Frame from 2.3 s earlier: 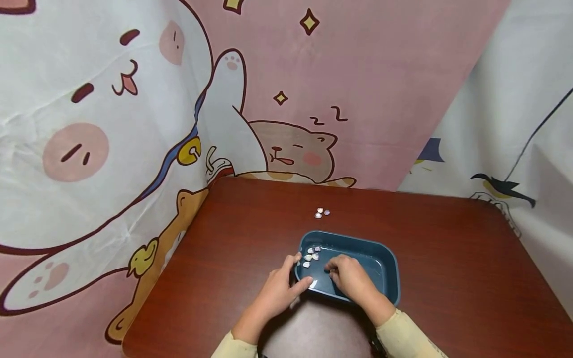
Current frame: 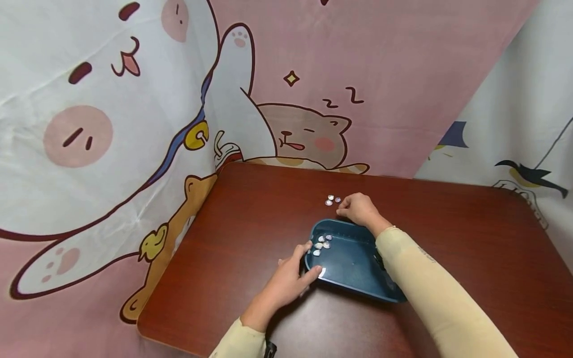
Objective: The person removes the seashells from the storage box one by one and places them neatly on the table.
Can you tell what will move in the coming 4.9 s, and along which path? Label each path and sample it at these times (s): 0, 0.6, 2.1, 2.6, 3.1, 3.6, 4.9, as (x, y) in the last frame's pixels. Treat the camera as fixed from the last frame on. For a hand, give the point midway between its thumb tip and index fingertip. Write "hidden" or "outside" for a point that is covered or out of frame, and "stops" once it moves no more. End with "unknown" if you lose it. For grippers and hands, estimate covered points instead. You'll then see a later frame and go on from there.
small white-lilac seashell: (326, 246) (326, 246) hidden hidden hidden (323, 247) (343, 196)
right hand: (345, 213) (331, 212) (332, 249) (335, 250) (335, 247) (332, 250) (351, 195)

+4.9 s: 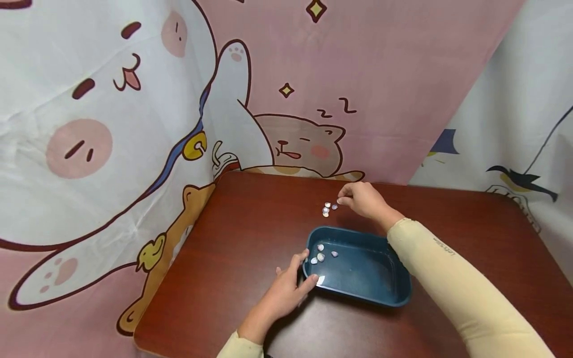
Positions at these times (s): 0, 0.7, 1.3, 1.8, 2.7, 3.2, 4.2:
small white-lilac seashell: (338, 202) (335, 216) stops
right hand: (346, 201) (342, 216) (340, 218) (341, 215) (341, 210) stops

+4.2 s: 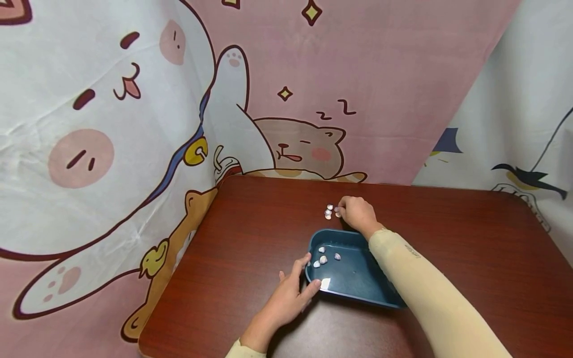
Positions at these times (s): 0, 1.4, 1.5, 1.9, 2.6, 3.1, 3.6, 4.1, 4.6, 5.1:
small cream seashell: (323, 260) (323, 260) (323, 260) (323, 260) (323, 260) (323, 260) hidden hidden hidden (335, 254)
right hand: (345, 209) (352, 250) (353, 254) (354, 254) (371, 294) (347, 280) (322, 266) (326, 264) (338, 260) (344, 261)

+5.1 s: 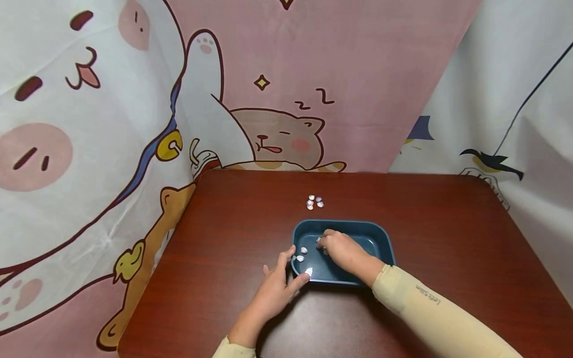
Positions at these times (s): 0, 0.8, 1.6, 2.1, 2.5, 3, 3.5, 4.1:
small cream seashell: (318, 245) (354, 181) (351, 175) (340, 202) (331, 206) stops
right hand: (326, 250) (358, 181) (357, 174) (345, 200) (337, 207) (335, 203) (321, 238) (321, 250)

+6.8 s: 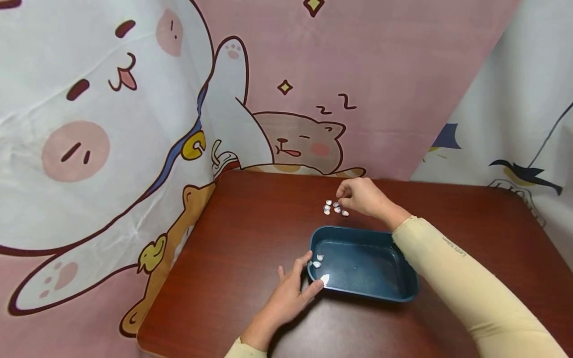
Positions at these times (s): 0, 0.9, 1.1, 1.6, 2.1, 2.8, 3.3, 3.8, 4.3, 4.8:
right hand: (345, 202) (347, 204) (347, 205) (344, 209) (343, 210) (335, 249) (339, 266) (327, 263) (325, 283) (324, 272)

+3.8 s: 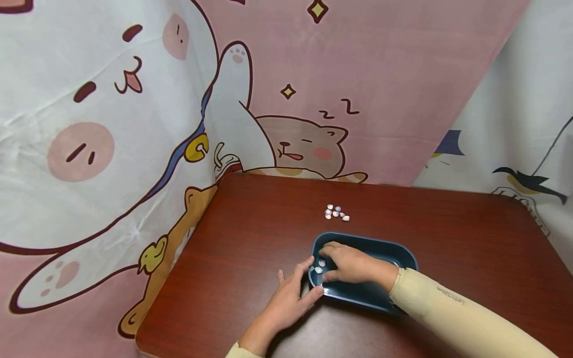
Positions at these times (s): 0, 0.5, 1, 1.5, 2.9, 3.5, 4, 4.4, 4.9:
small bright white seashell: (318, 270) (320, 269) (321, 269) (323, 268) (320, 273) (317, 262) (321, 249) (329, 211) (336, 207)
right hand: (328, 267) (325, 288) (325, 276) (332, 271) (326, 277) (323, 265) (327, 250) (335, 215) (341, 208)

